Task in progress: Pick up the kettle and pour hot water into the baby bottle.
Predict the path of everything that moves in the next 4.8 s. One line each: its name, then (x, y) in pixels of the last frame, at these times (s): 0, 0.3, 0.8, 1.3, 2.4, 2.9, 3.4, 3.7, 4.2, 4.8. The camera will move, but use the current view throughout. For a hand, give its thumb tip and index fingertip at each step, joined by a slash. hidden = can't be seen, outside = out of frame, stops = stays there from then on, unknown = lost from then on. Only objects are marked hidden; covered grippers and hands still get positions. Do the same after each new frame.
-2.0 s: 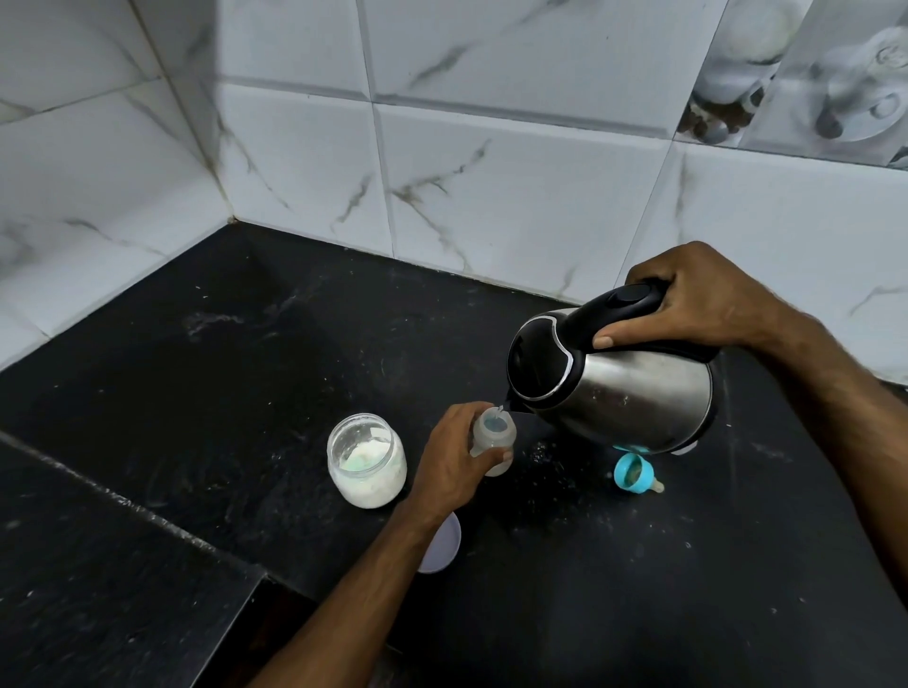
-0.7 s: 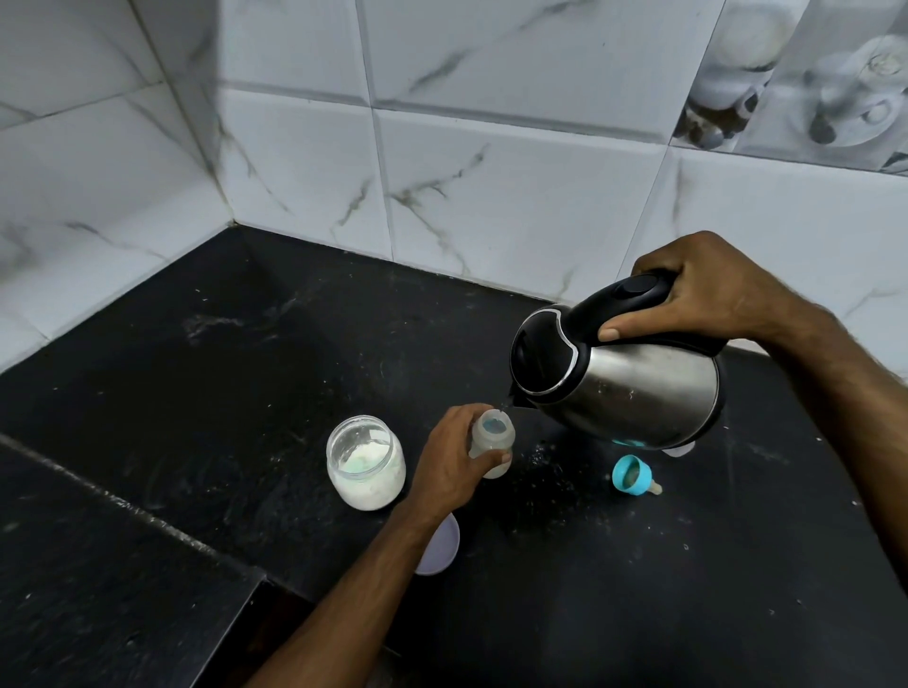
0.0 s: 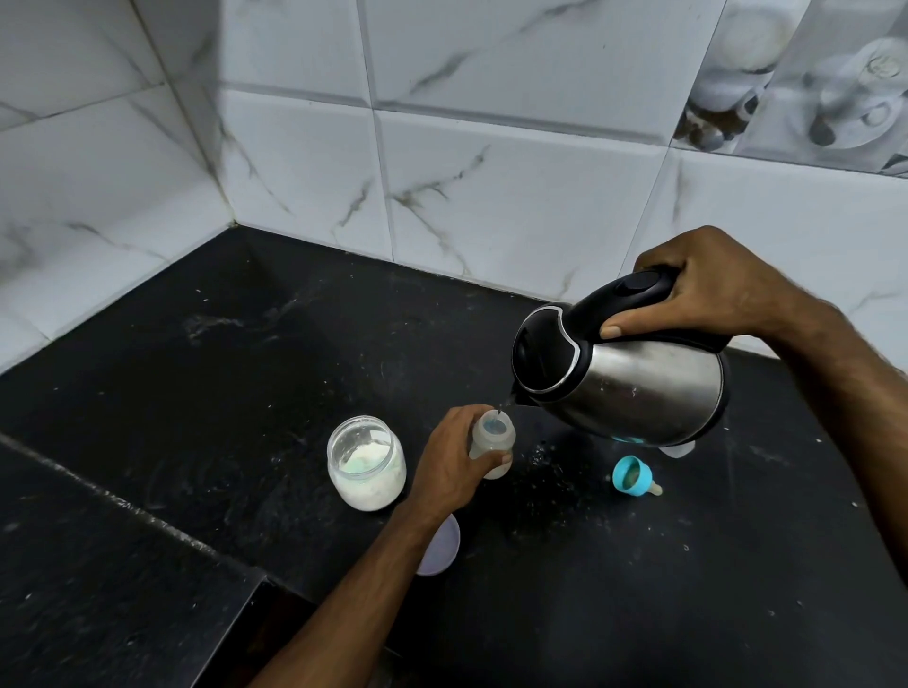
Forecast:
steel electric kettle with black handle: (626, 376) (626, 375) (628, 373) (628, 374) (630, 377) (630, 376) (629, 378) (627, 380) (622, 384) (595, 354)
right hand: (606, 327)/(656, 306) (609, 324)/(664, 306) (614, 321)/(663, 304) (614, 320)/(661, 304) (612, 322)/(665, 304) (610, 325)/(669, 304) (611, 323)/(660, 303) (608, 325)/(665, 305) (608, 328)/(648, 310) (606, 287)/(646, 288)

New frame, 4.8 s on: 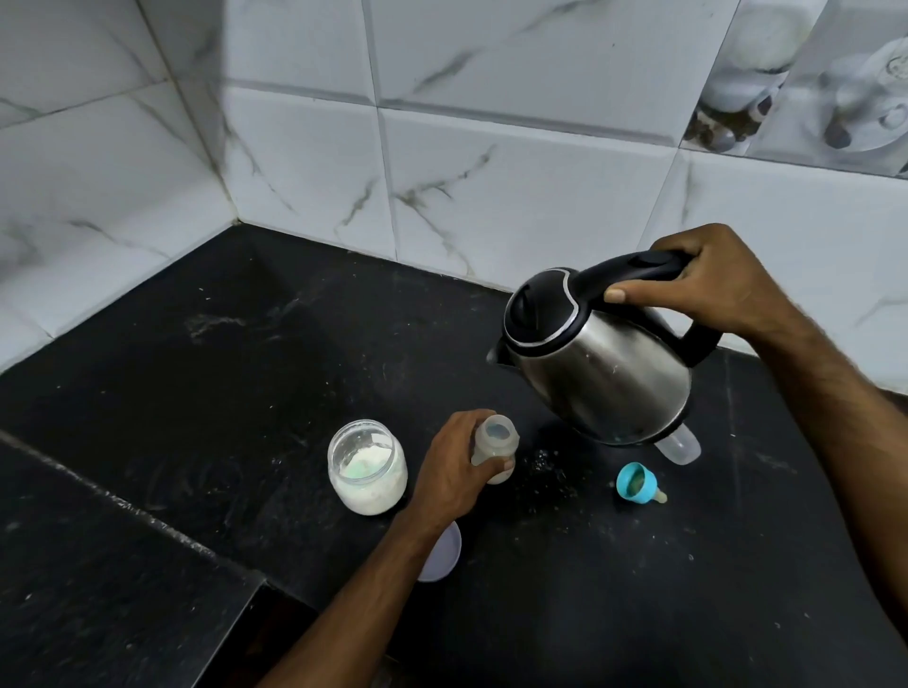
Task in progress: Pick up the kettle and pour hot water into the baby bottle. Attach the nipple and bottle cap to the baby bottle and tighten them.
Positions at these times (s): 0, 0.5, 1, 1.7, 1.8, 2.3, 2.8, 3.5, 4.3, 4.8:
steel electric kettle with black handle: (602, 362) (508, 343) (447, 341) (459, 348) stops
translucent baby bottle: (497, 451) (495, 449) (496, 449) (495, 449) (494, 449) (500, 454) (537, 485) (537, 497) stops
nipple with turquoise screw ring: (638, 484) (638, 484) (638, 484) (638, 484) (638, 484) (638, 484) (636, 487) (567, 476) (550, 480) (550, 477)
left hand: (511, 459)/(499, 419) (512, 458)/(501, 418) (512, 458)/(500, 418) (510, 459)/(500, 417) (510, 460)/(500, 417) (512, 468)/(504, 423) (548, 503)/(541, 452) stops
right hand: (614, 294)/(655, 294) (529, 282)/(574, 303) (482, 283)/(514, 315) (508, 302)/(529, 330) (507, 304)/(525, 323) (584, 396)/(602, 381) (627, 506)/(628, 462) (559, 489)/(544, 441) (543, 495)/(532, 444) (534, 496)/(553, 448)

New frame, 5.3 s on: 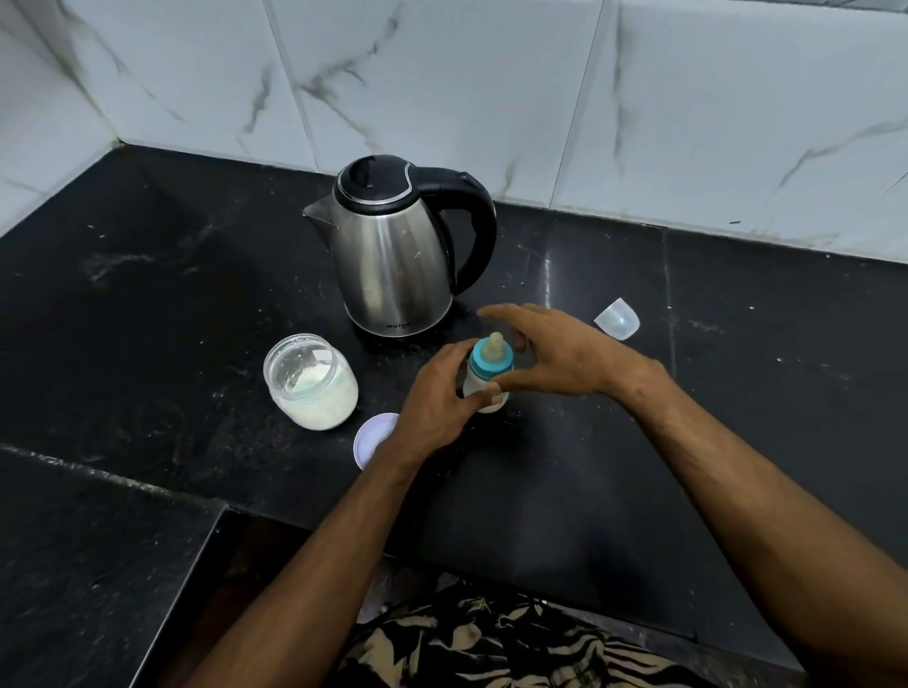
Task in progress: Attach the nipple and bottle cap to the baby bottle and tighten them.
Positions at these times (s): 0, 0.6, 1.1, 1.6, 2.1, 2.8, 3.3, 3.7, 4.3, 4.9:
clear plastic bottle cap: (617, 321) (617, 321) (617, 321) (617, 321) (617, 321) (617, 321) (609, 320) (605, 310) (496, 337) (492, 349)
right hand: (490, 383)/(482, 317) (477, 387)/(497, 337) (484, 384)/(480, 325) (479, 381)/(493, 340) (473, 379)/(492, 342) (477, 369)/(486, 338) (590, 323)/(604, 301) (591, 321)/(613, 283) (486, 363)/(478, 310) (479, 388)/(492, 321)

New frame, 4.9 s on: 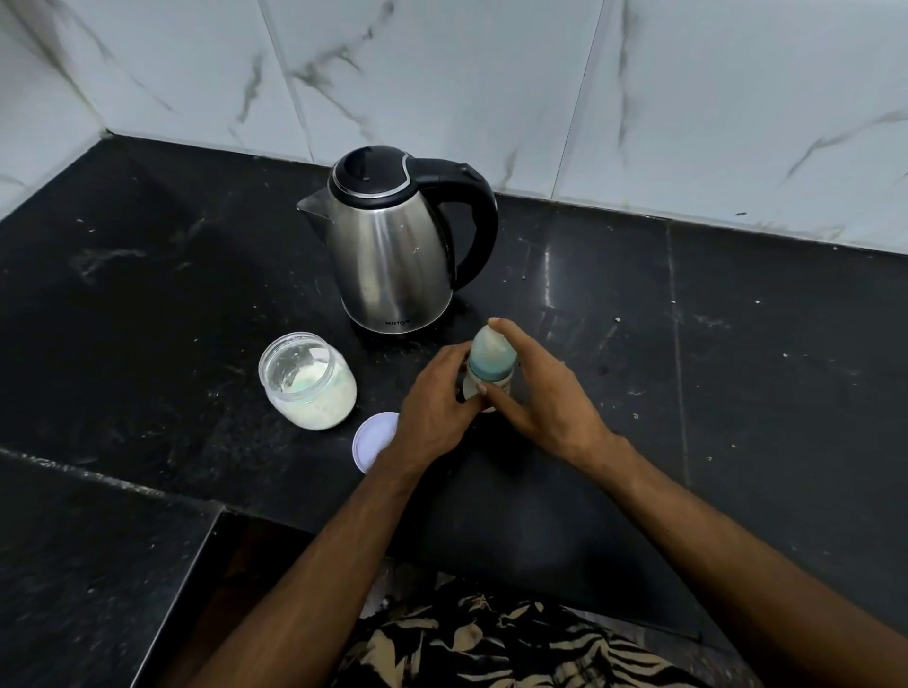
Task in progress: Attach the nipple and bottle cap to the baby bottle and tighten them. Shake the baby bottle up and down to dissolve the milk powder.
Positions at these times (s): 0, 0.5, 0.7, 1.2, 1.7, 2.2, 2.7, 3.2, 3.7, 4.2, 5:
translucent baby bottle: (487, 389) (486, 387) (487, 388) (502, 326) (433, 387) (442, 370) (445, 361) (419, 426) (445, 365) (449, 342) (430, 375)
nipple with turquoise screw ring: (491, 363) (490, 365) (490, 363) (550, 282) (457, 329) (470, 313) (486, 310) (433, 361) (480, 310) (493, 296) (460, 315)
clear plastic bottle cap: (492, 346) (489, 346) (489, 345) (567, 267) (459, 309) (474, 295) (494, 294) (428, 342) (487, 292) (504, 281) (464, 298)
left hand: (489, 390)/(482, 345) (480, 390)/(483, 348) (480, 390)/(483, 349) (417, 415)/(409, 387) (403, 421)/(401, 394) stops
right hand: (479, 387)/(492, 319) (476, 394)/(493, 322) (471, 390)/(492, 317) (527, 292)/(577, 257) (449, 341)/(475, 293) (459, 324)/(489, 278) (467, 324)/(502, 283) (422, 387)/(444, 315) (465, 323)/(501, 277) (473, 309)/(513, 271) (445, 333)/(477, 281)

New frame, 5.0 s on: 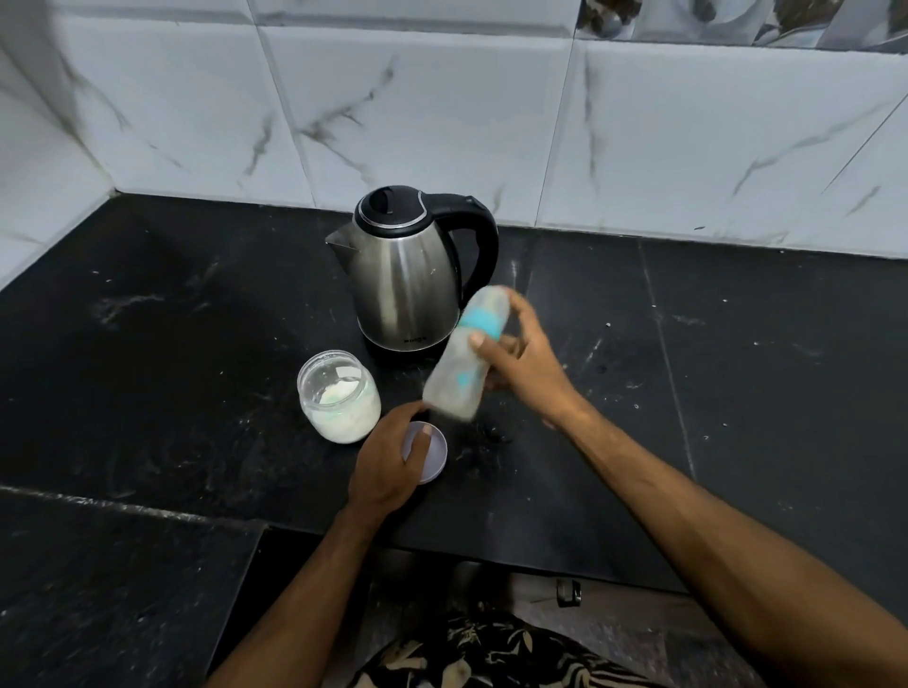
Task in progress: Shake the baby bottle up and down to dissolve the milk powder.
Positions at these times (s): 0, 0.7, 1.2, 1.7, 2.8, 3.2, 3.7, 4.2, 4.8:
translucent baby bottle: (458, 377) (480, 333) (461, 400) (460, 375) (449, 400) (456, 391) (478, 321) (467, 339) (461, 361)
nipple with turquoise screw ring: (481, 322) (521, 292) (471, 343) (478, 321) (461, 343) (467, 334) (514, 272) (502, 290) (482, 308)
clear plastic bottle cap: (488, 304) (534, 280) (473, 322) (486, 300) (463, 320) (471, 313) (525, 258) (514, 274) (489, 288)
right hand: (470, 337)/(492, 292) (503, 305)/(531, 277) (464, 366)/(481, 302) (470, 341)/(493, 284) (454, 365)/(469, 303) (460, 354)/(476, 296) (500, 288)/(525, 255) (486, 306)/(517, 267) (475, 320)/(496, 274)

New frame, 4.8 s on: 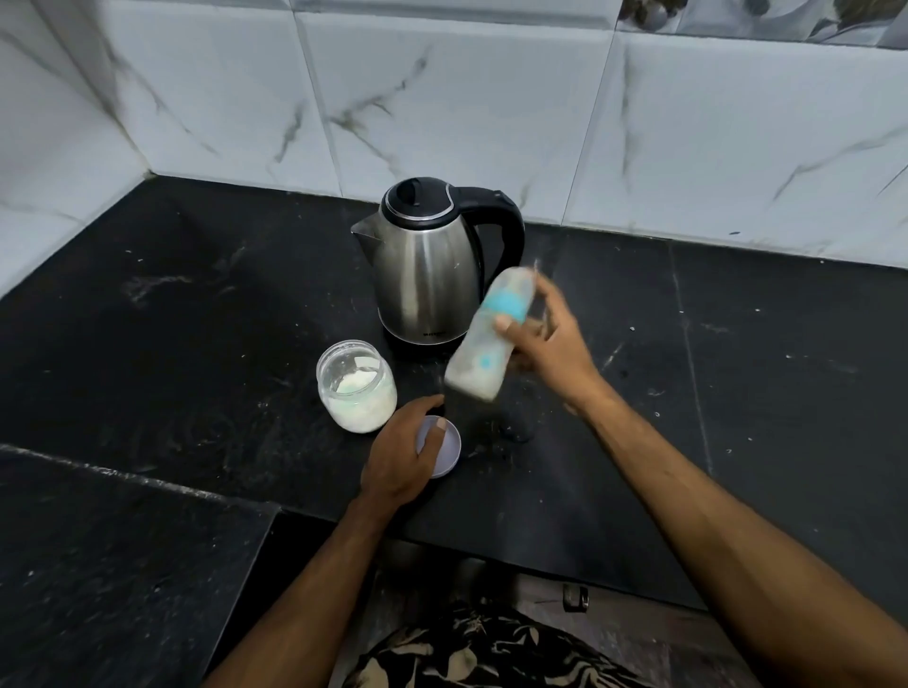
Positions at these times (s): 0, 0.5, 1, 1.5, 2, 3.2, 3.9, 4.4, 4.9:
translucent baby bottle: (481, 357) (492, 326) (467, 404) (494, 340) (479, 378) (462, 424) (467, 384) (465, 390) (491, 326)
nipple with turquoise screw ring: (505, 305) (532, 280) (475, 345) (528, 292) (501, 322) (465, 362) (487, 326) (478, 333) (530, 283)
clear plastic bottle cap: (514, 285) (544, 266) (477, 324) (539, 278) (510, 300) (466, 341) (493, 304) (482, 310) (542, 269)
left hand: (439, 419)/(440, 400) (439, 420)/(441, 400) (443, 423)/(442, 400) (439, 422)/(439, 399) (439, 422)/(438, 400) (452, 438)/(445, 407) (442, 421)/(441, 405) stops
right hand: (497, 318)/(521, 271) (516, 296)/(539, 263) (469, 369)/(480, 307) (517, 305)/(539, 272) (495, 339)/(512, 288) (463, 382)/(470, 319) (480, 341)/(499, 289) (471, 352)/(486, 293) (514, 299)/(536, 267)

